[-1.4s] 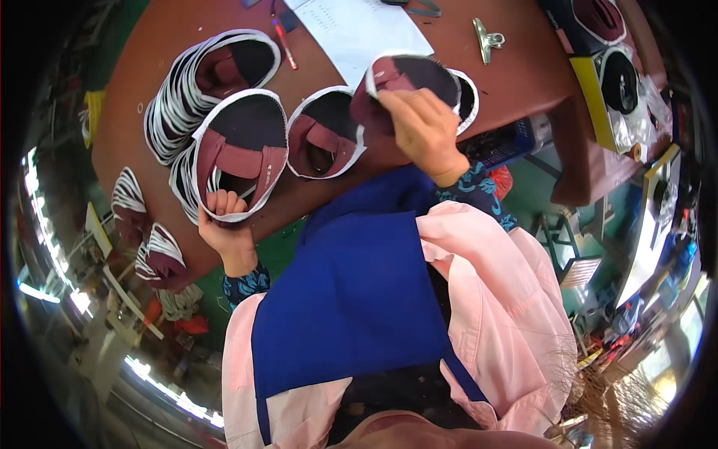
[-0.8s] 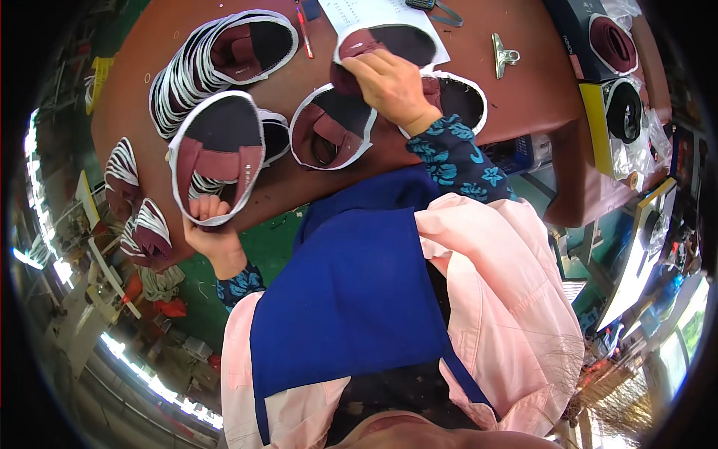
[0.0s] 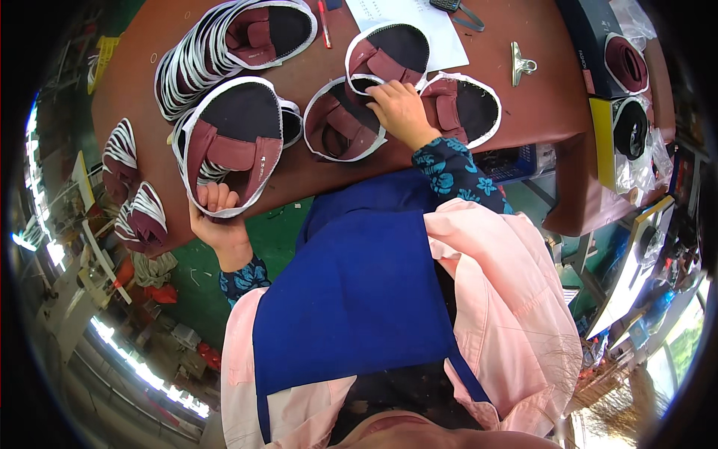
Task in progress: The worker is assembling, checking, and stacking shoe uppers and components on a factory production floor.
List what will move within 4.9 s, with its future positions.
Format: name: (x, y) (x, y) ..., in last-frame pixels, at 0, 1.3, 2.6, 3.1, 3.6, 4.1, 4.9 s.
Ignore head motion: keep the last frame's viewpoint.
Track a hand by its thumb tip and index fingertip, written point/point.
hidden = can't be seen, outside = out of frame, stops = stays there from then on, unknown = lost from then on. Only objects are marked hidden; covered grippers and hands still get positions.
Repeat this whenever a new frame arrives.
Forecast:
maroon shoe upper with white edge: (232, 146) (248, 135) (260, 109) (314, 106) (398, 129) (579, 118) (565, 92)
maroon shoe upper with white edge: (387, 58) (379, 57) (412, 57) (412, 57) (412, 57) (412, 57) (394, 67)
maroon shoe upper with white edge: (460, 111) (460, 111) (460, 111) (470, 110) (427, 135) (575, 117) (563, 96)
left hand: (195, 192)/(203, 209) (204, 178)/(210, 195) (208, 149)/(212, 166) (241, 119)/(245, 148) (360, 119)/(378, 116) (352, 158)/(355, 149) (325, 154)/(315, 136)
right hand: (373, 106)/(371, 96) (352, 113)/(350, 104) (391, 135)/(385, 118) (422, 124)/(426, 119) (399, 138)/(390, 130) (543, 118)/(546, 115) (386, 106)/(380, 98)

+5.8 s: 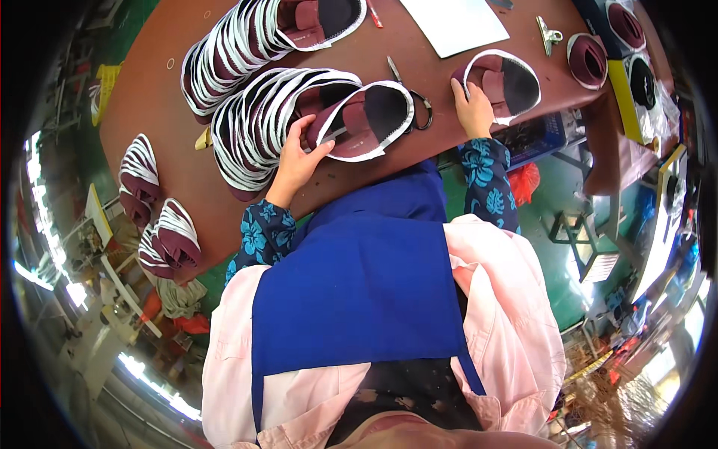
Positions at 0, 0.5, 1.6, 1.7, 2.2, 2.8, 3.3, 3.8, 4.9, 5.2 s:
maroon shoe upper with white edge: (500, 85) (435, 120) (337, 113) stops
maroon shoe upper with white edge: (361, 121) (298, 76) (310, 25) (314, 23) (328, 14) stops
nested pair of maroon shoe uppers: (625, 26) (625, 26) (625, 26) (615, 22) (605, 9) (474, 17) (480, 39) (461, 62) (514, 45) (521, 45)
nested pair of maroon shoe uppers: hidden hidden hidden hidden outside outside (453, 24) (436, 60) (439, 34) (450, 60)
left hand: (333, 145)/(317, 117) (235, 116)/(237, 92) (281, 34)/(263, 13) (288, 31)/(264, 12) (368, 40)/(363, 20) (434, 10)/(433, 3) (469, 39)/(472, 37) (446, 55)/(451, 69) (456, 83)/(455, 80) (428, 91)/(427, 85)
right hand: (453, 84)/(462, 87) (382, 126)/(383, 123) (596, 27)/(617, 29) (600, 18)/(622, 22) (623, 21)/(623, 19) (534, 34)/(527, 35) (530, 46)/(503, 37) (511, 74)/(494, 72) (539, 87)/(530, 80) (517, 98)/(497, 115)

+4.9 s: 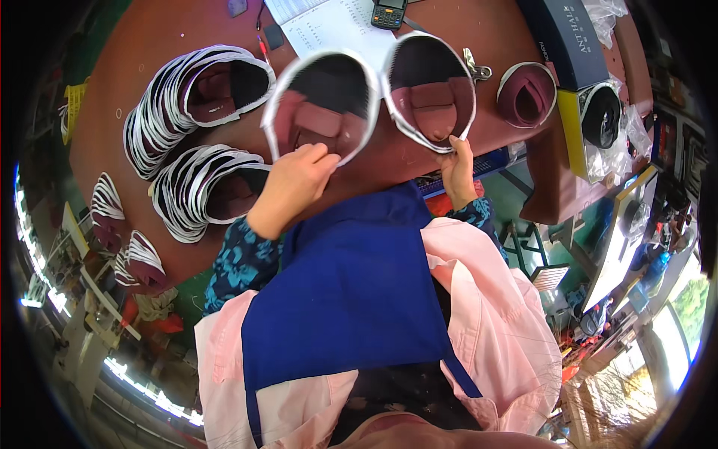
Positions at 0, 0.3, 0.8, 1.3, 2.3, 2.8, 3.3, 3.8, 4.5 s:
nested pair of maroon shoe uppers: (429, 92) (436, 93) (436, 93) (436, 93) (436, 93) (437, 91) (451, 80) (444, 80) (443, 74)
nested pair of maroon shoe uppers: (321, 110) (344, 124) (346, 121) (355, 117) (351, 113) (346, 115) (342, 119) (336, 125) (323, 141)
left hand: (332, 167)/(332, 162) (318, 162)/(317, 157) (308, 161)/(302, 158) (329, 163)/(320, 158) (329, 154)/(310, 153) (325, 160)/(309, 152) (323, 161)/(307, 152) (315, 166)/(303, 151) (313, 198)/(308, 174)
right hand: (454, 138)/(449, 126) (420, 155)/(402, 168) (325, 158)/(326, 155) (343, 161)/(343, 157) (390, 135)/(388, 130) (415, 122)/(419, 124) (442, 100)/(448, 102) (431, 108)/(440, 111) (431, 132)/(431, 112)

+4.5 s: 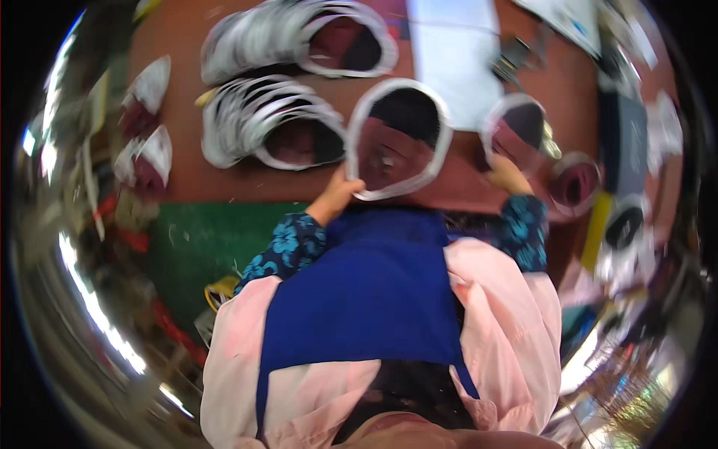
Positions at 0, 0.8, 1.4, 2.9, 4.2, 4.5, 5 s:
nested pair of maroon shoe uppers: (516, 135) (255, 238) (207, 278) (228, 277) (224, 273) (224, 268) (301, 181)
nested pair of maroon shoe uppers: (397, 139) (256, 264) (216, 294) (237, 288) (213, 242) (215, 231) (278, 166)
tied bundle of maroon shoe uppers: hidden (223, 342) (223, 342) (230, 330) (148, 205) (159, 178) (167, 171)
grey fabric tie strip: hidden hidden hidden hidden (163, 166) (180, 152) (172, 152)
left hand: (364, 185)/(367, 161) (263, 276)/(261, 270) (212, 306)/(212, 297) (238, 335)/(237, 333) (159, 172)/(165, 169) (178, 160)/(182, 160) (169, 159)/(167, 153)
right hand: (485, 178)/(491, 162) (268, 261)/(271, 253) (221, 291)/(221, 286) (238, 304)/(241, 298) (206, 240)/(213, 239) (207, 231)/(216, 230) (261, 178)/(275, 178)

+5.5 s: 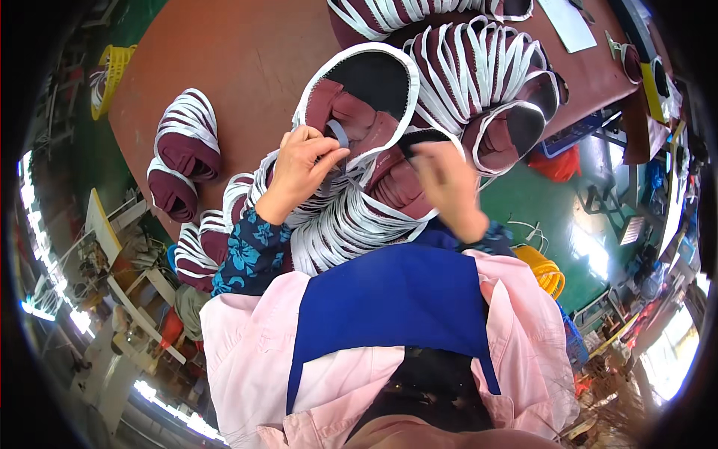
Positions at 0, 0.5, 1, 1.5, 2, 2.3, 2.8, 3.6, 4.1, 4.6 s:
nested pair of maroon shoe uppers: (507, 137) (507, 137) (507, 137) (507, 137) (507, 137) (507, 137) (507, 137) (507, 137) (504, 125) (424, 156)
grey fabric tie strip: (338, 137) (351, 163) (348, 169) (340, 168) (335, 157) (366, 127) (359, 161) (386, 186) (378, 182) (362, 163)
left hand: (344, 157)/(337, 153) (333, 180)/(328, 165) (334, 191)/(330, 198) (347, 195)/(337, 189) (344, 182)/(345, 153) (350, 177)/(351, 164) (344, 170)/(344, 166) (379, 196)/(371, 192) (370, 191)/(363, 189) (366, 176)/(359, 172)
right hand: (419, 165)/(423, 152) (358, 171)/(360, 170) (352, 188)/(355, 184) (338, 159)/(332, 161) (355, 141)/(348, 162) (397, 105)/(384, 124) (361, 188)/(365, 183) (422, 164)/(421, 163) (451, 144)/(461, 131) (385, 158)/(366, 173)

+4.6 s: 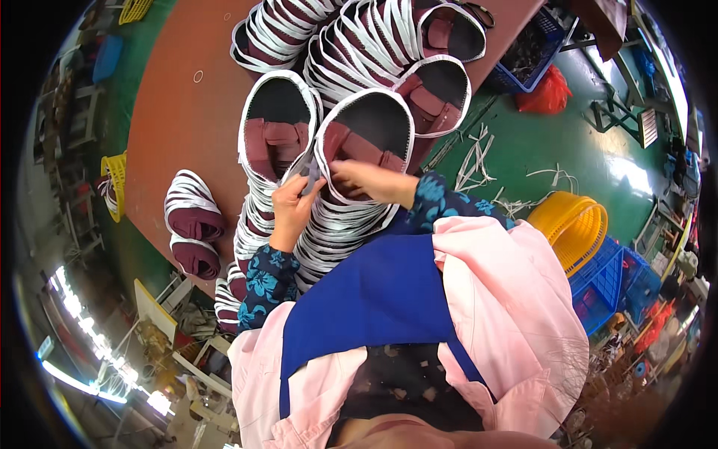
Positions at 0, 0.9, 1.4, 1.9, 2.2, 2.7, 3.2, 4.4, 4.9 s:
nested pair of maroon shoe uppers: (368, 144) (384, 147) (361, 142) (362, 143) (372, 137) (356, 128) (362, 143) (359, 142) (368, 143)
nested pair of maroon shoe uppers: (433, 95) (433, 95) (433, 95) (433, 95) (433, 95) (434, 91) (262, 129) (295, 111) (295, 112)
grey fabric tie strip: (312, 174) (326, 158) (334, 186) (293, 196) (301, 186) (314, 170) (325, 157) (310, 157) (314, 152)
left hand: (320, 184)/(313, 183) (331, 178)/(328, 170) (327, 174)/(323, 152) (318, 171)/(324, 175) (361, 162)/(363, 134) (437, 137)/(436, 129) (279, 187)/(292, 161) (309, 164)/(301, 159) (309, 166)/(305, 155)
right hand: (338, 162)/(332, 182) (333, 175)/(329, 177) (353, 190)/(351, 183) (309, 187)/(296, 175) (326, 162)/(320, 163) (334, 150)/(331, 159) (312, 165)/(307, 171) (314, 173)/(300, 155) (321, 151)/(313, 137)

